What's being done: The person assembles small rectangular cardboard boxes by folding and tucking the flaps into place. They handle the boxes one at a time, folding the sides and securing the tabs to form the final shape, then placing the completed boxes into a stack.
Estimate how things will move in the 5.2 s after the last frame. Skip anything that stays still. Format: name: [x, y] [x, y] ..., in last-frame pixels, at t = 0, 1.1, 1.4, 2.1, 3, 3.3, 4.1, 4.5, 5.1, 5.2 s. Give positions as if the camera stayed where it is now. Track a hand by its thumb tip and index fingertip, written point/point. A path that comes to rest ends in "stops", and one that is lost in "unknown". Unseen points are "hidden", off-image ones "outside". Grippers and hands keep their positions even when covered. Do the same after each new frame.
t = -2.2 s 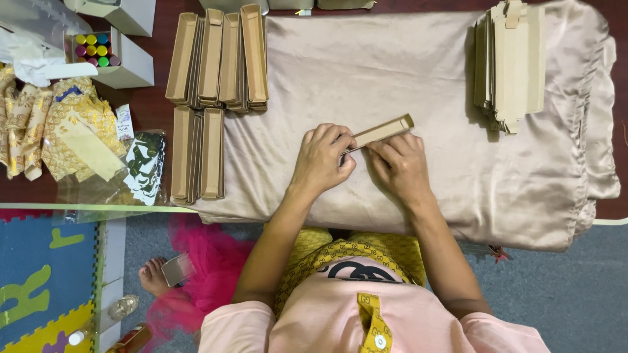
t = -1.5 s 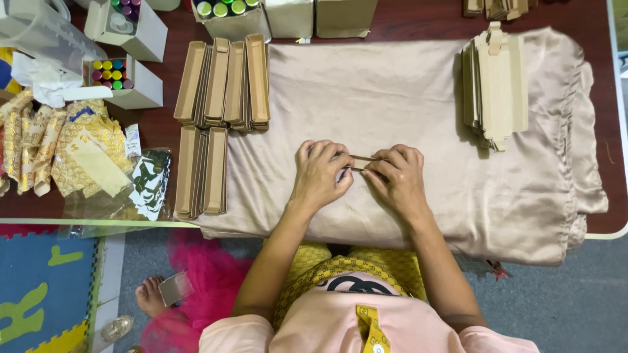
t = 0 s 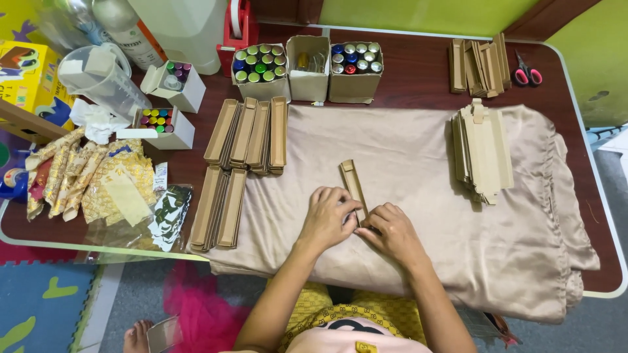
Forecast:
narrow brown cardboard tray box: [355, 195] [374, 201] [366, 212] [359, 201] [249, 204] [198, 203] [212, 202] stops
left hand: [354, 216]/[358, 208] [352, 221]/[353, 213] [351, 221]/[352, 216] [335, 205]/[338, 201] [240, 246]/[240, 237] [198, 243]/[193, 239] [230, 218]/[212, 208] [360, 206]/[364, 193] [445, 180]/[467, 161] [449, 179]/[474, 161]
right hand: [357, 229]/[367, 228] [367, 217]/[366, 211] [368, 219]/[375, 218] [378, 214]/[379, 210] [379, 209]/[383, 201] [376, 209]/[379, 205] [386, 206]/[392, 204] [443, 200]/[447, 196] [471, 182]/[476, 182] [467, 180]/[476, 183]

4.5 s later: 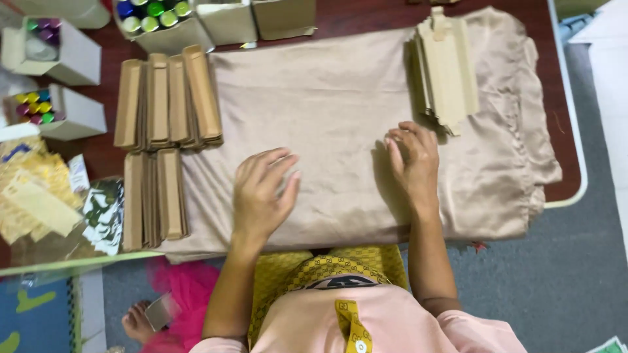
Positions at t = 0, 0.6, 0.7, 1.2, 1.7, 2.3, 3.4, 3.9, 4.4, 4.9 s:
foldable brown cardboard box blank: [448, 72] [425, 66] [426, 66] [438, 71] [306, 155] [302, 167] [304, 169] [302, 170] [300, 168] [304, 166]
left hand: [296, 173]/[296, 159] [388, 115]/[407, 88] [392, 113]/[415, 86] [389, 114]/[409, 75] [291, 184]/[290, 177] [287, 189]/[287, 184] [266, 181]/[252, 173] [258, 190]/[254, 180] [288, 199]/[299, 189] [293, 199]/[296, 184]
right hand: [388, 140]/[392, 135] [416, 109]/[421, 107] [412, 108]/[421, 109] [446, 106]/[449, 101] [338, 172]/[331, 167] [327, 179]/[330, 175] [328, 179]/[332, 175] [326, 180]/[330, 176] [322, 180]/[328, 172] [319, 193]/[316, 178]

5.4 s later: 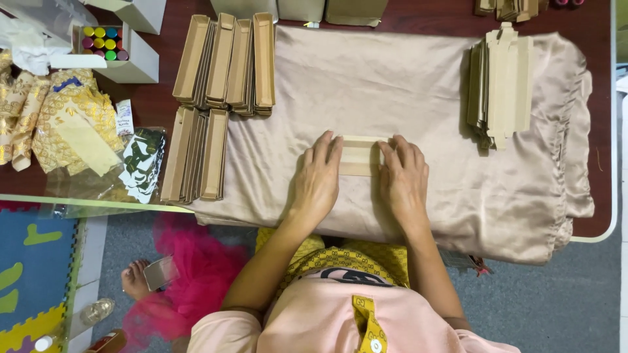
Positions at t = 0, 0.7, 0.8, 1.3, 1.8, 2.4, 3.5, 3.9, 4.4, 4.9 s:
left hand: [332, 169]/[340, 141] [339, 171]/[348, 160] [342, 171]/[350, 160] [348, 181]/[344, 149] [350, 177]/[351, 149] [344, 166]/[346, 163] [344, 167]/[347, 161] stops
right hand: [384, 168]/[382, 144] [372, 172]/[364, 157] [364, 177]/[353, 161] [359, 180]/[373, 151] [358, 175]/[360, 161] [360, 165]/[361, 163] [355, 167]/[357, 163] [366, 172]/[366, 167] [375, 175]/[374, 168] [356, 172]/[356, 165]

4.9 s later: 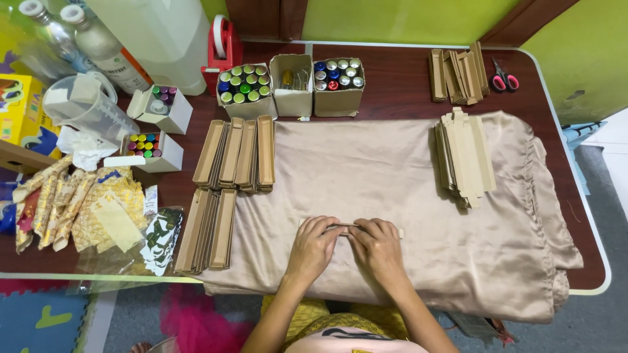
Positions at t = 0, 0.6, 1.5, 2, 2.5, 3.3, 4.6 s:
left hand: [336, 235]/[343, 230] [336, 236]/[345, 233] [337, 235]/[346, 233] [338, 235]/[345, 232] [335, 239]/[342, 234] [351, 252]/[348, 225] [353, 206]/[352, 190]
right hand: [351, 237]/[351, 231] [358, 238]/[357, 235] [363, 238]/[360, 234] [369, 238]/[367, 235] [366, 232]/[365, 230] [359, 217]/[356, 205] [358, 195]/[354, 188]

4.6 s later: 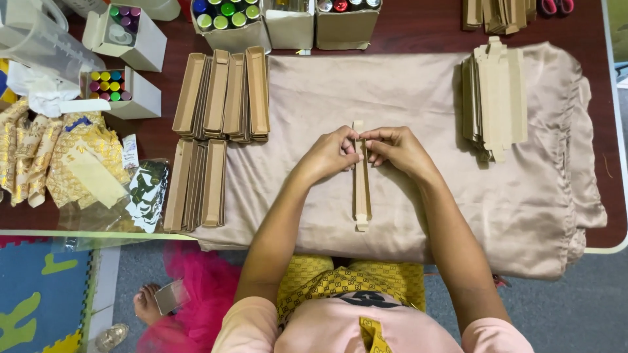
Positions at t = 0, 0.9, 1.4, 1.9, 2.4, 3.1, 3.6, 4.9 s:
foldable brown cardboard box blank: [360, 176] [361, 184] [361, 187] [362, 187] [362, 188] [375, 174] [368, 140] [361, 146]
left hand: [360, 159]/[358, 140] [357, 157]/[358, 140] [358, 157]/[355, 140] [358, 158]/[355, 141] [357, 158]/[356, 141] [351, 147]/[352, 134] [349, 149]/[354, 129] [357, 149]/[357, 117]
right hand: [366, 146]/[360, 137] [366, 146]/[363, 139] [359, 148]/[360, 139] [359, 145]/[360, 142] [363, 145]/[363, 143] [354, 158]/[356, 122] [363, 148]/[365, 145] [369, 143]/[371, 113]

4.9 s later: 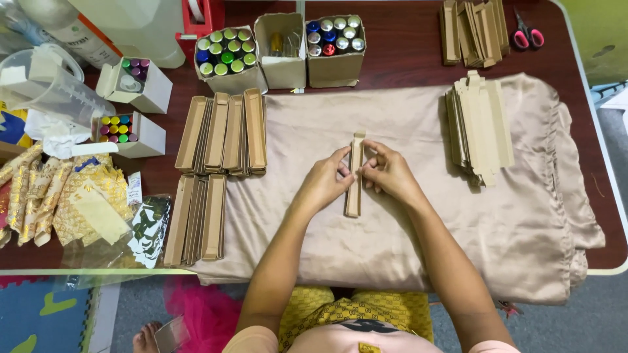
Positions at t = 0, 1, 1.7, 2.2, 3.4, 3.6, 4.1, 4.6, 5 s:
foldable brown cardboard box blank: [355, 176] [354, 197] [356, 201] [356, 202] [355, 200] [354, 202] [352, 166] [353, 161] [354, 159]
left hand: [351, 179]/[350, 149] [352, 184]/[352, 158] [353, 183]/[353, 163] [354, 184]/[356, 163] [344, 172]/[351, 159] [339, 172]/[343, 166] [338, 173]/[340, 161] [333, 167]/[337, 166] [336, 167]/[340, 164]
right hand: [363, 172]/[364, 145] [360, 166]/[359, 151] [359, 170]/[359, 163] [359, 169]/[359, 165] [352, 176]/[355, 159] [345, 194]/[346, 161] [361, 179]/[362, 171] [369, 169]/[367, 165] [371, 168]/[369, 163]

